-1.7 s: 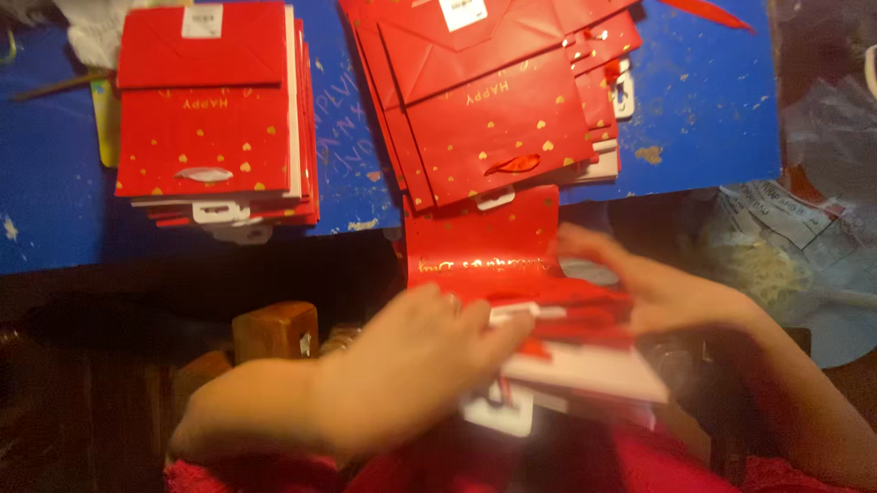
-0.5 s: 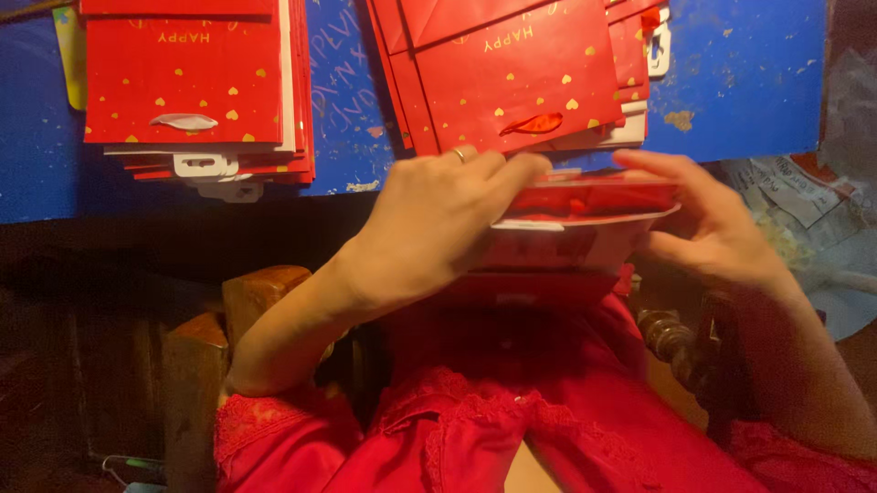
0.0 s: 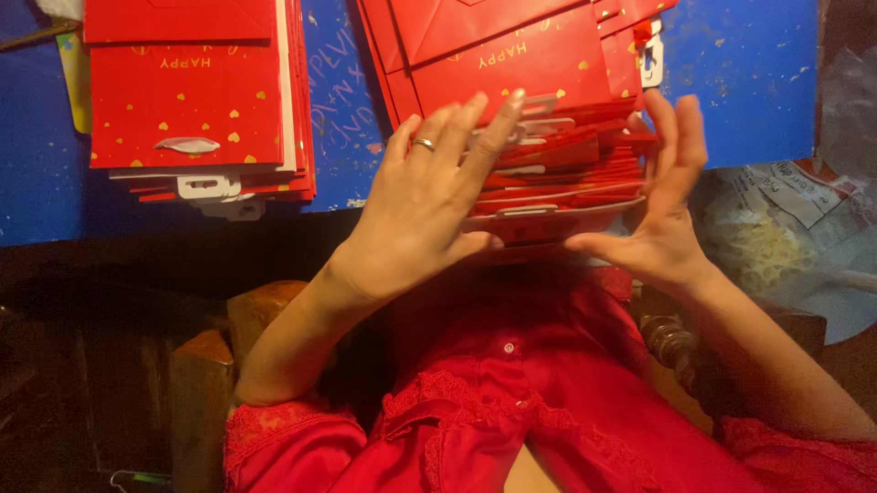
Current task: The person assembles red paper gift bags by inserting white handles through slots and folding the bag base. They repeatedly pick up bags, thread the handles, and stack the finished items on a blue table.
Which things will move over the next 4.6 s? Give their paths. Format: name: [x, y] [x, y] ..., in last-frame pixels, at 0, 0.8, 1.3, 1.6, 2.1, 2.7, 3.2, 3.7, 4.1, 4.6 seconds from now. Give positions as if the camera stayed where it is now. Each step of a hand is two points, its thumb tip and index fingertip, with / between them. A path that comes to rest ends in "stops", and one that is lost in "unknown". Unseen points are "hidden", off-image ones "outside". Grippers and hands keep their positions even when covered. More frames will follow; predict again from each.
stack of red gift bags: [551, 181] [517, 167] [516, 168] [518, 172] [521, 178] [546, 189] [542, 161] [547, 159] [542, 155] [542, 162]
left hand: [492, 240]/[499, 99] [469, 158]/[376, 74] [373, 128]/[350, 71] [410, 158]/[377, 112] [395, 176]/[390, 136] [459, 216]/[404, 138] [461, 139]/[456, 98] [500, 133]/[486, 73] [488, 170]/[494, 158] [504, 201]/[496, 190]
right hand: [574, 242]/[697, 107] [612, 106]/[655, 33] [610, 127]/[652, 58] [580, 153]/[641, 77] [586, 187]/[638, 116] [595, 237]/[683, 136] [557, 234]/[553, 222] [551, 246]/[558, 230] [552, 233]/[574, 223] [559, 249]/[543, 226]

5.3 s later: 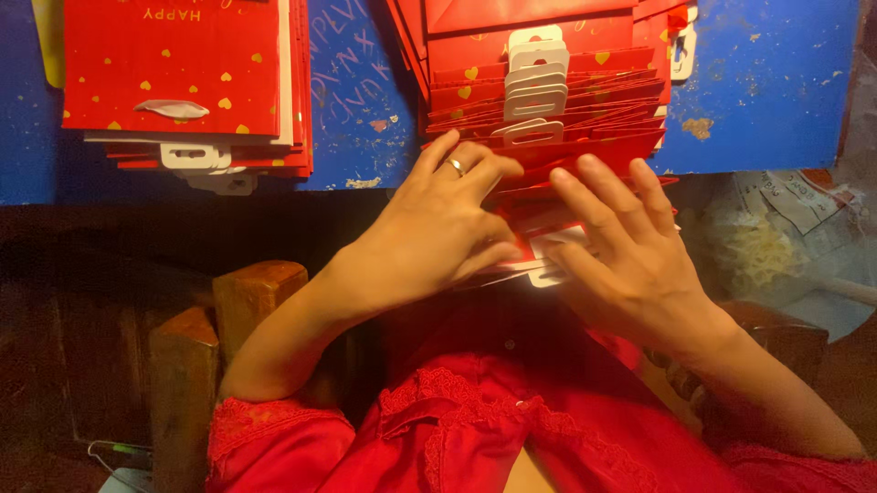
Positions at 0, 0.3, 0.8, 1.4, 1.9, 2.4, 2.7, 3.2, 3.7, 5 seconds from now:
stack of red gift bags: [555, 162] [556, 164] [556, 163] [554, 176] [551, 181] [547, 181] [549, 182] [551, 175] stops
left hand: [510, 258]/[503, 240] [487, 179]/[488, 163] [478, 213]/[485, 200] [483, 209]/[481, 189] [489, 221]/[493, 189] [474, 234]/[462, 218] [476, 193]/[470, 170] [503, 242]/[500, 241] [529, 263]/[503, 243] [495, 217]/[486, 202]
right hand: [556, 257]/[553, 242] [547, 272]/[535, 227] [544, 262]/[539, 229] [546, 292]/[543, 275] [546, 312]/[533, 287] [551, 300]/[527, 245] [547, 305]/[526, 259] [562, 282]/[551, 260] [562, 289]/[541, 264] [560, 256]/[547, 224]

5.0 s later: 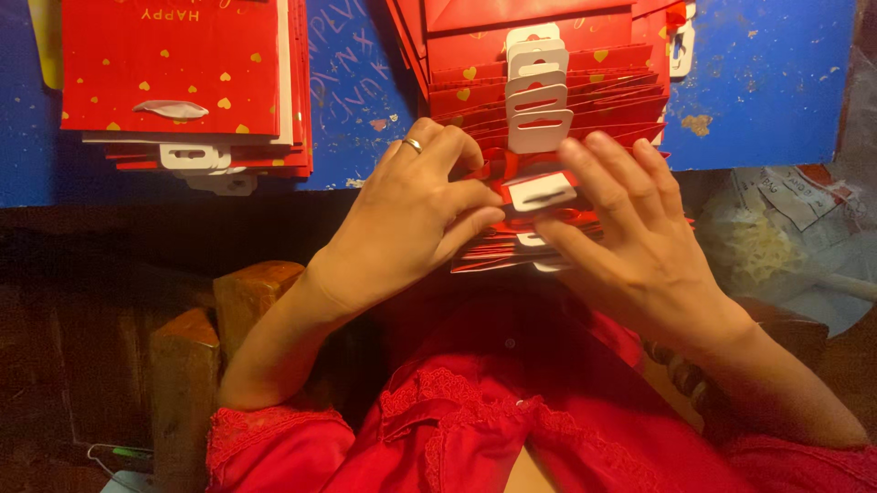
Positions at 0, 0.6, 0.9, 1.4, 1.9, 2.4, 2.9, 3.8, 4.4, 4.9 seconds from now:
stack of red gift bags: [548, 167] [551, 179] [548, 179] [548, 182] [548, 186] [545, 194] [543, 197] [546, 193] [544, 204] [545, 218]
left hand: [495, 214]/[486, 199] [477, 181]/[485, 131] [478, 190]/[481, 159] [487, 216]/[486, 203] [473, 192]/[468, 171] [478, 225]/[476, 212] [486, 225]/[494, 208] [476, 170]/[482, 147] [454, 129]/[455, 51] [461, 198]/[478, 175]
right hand: [560, 253]/[547, 222] [547, 289]/[539, 229] [551, 272]/[532, 224] [556, 287]/[546, 251] [551, 284]/[535, 237] [555, 288]/[551, 244] [545, 281]/[553, 247] [544, 272]/[536, 215] [546, 294]/[537, 248] [541, 288]/[534, 236]

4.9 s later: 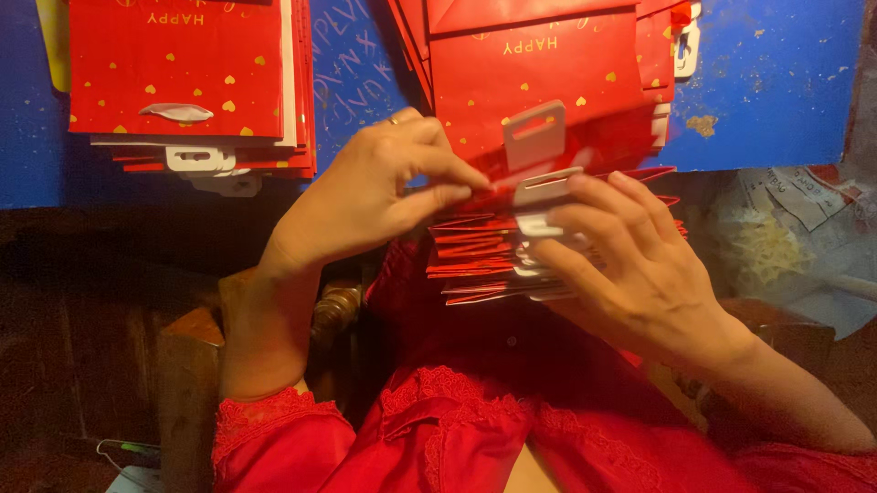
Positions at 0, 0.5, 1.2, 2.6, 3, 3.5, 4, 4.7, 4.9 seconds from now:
stack of red gift bags: [548, 219] [549, 234] [593, 270] [167, 23] stops
bunch of red gift bags: [534, 48] [534, 48] [534, 48] [534, 48] [534, 48] [531, 24] [525, 1] outside outside
left hand: [464, 200]/[481, 177] [498, 329]/[496, 239] [478, 299]/[513, 241] [419, 150]/[416, 89] [507, 182]/[505, 73] [519, 151]/[510, 75] [466, 80]/[474, 43] [389, 44]/outside [476, 77]/[471, 17]
right hand: [544, 289]/[538, 238] [576, 260]/[585, 157] [626, 280]/[606, 198] [474, 158]/[456, 121] [645, 69]/[657, 29] unknown

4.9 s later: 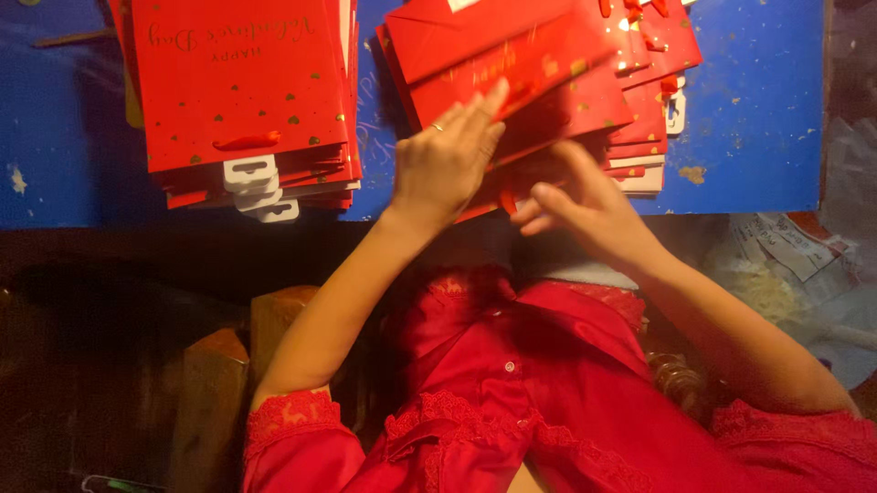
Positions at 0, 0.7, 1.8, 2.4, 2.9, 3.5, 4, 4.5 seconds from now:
bunch of red gift bags: [500, 62] [491, 69] [485, 61] [482, 73] [484, 67] [482, 80] [448, 49] [481, 72]
left hand: [498, 128]/[496, 80] [491, 139]/[496, 102] [467, 114]/[478, 73] [494, 162]/[500, 108] [492, 165]/[504, 97] [517, 220]/[516, 160] [467, 101]/[464, 11] [465, 173]/[478, 154]
right hand: [544, 183]/[539, 140] [531, 209]/[503, 169] [534, 134]/[521, 115] [609, 156]/[593, 155] [611, 116]/[624, 56] outside [611, 14]/[605, 10] [608, 90]/[608, 65]

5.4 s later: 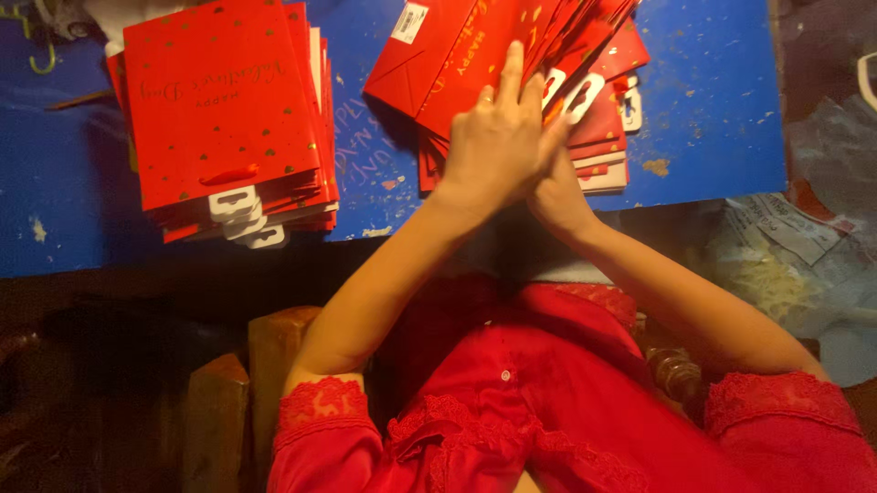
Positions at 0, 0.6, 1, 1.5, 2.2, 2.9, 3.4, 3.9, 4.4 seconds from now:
bunch of red gift bags: [473, 68] [471, 52] [494, 64] [499, 71] [476, 63] [441, 138] [490, 130] [499, 143] [506, 154]
red gift bag with gold hearts: hidden hidden hidden hidden hidden [450, 176] [505, 145] [502, 154] [510, 164]
left hand: [562, 113]/[528, 66] [526, 68]/[519, 10] [571, 104]/[563, 62] [576, 130]/[567, 83] [544, 105]/[516, 25] [352, 118]/[384, 42] [391, 124]/[432, 36] [420, 118]/[428, 83] [401, 97]/[428, 96]
right hand: [508, 141]/[521, 95] [610, 24]/outside [630, 134]/[640, 95] [661, 76]/[623, 88] [661, 40]/[630, 24] [525, 177]/[511, 101] [549, 117]/[616, 7] [484, 151]/[517, 65] [530, 118]/[559, 92]

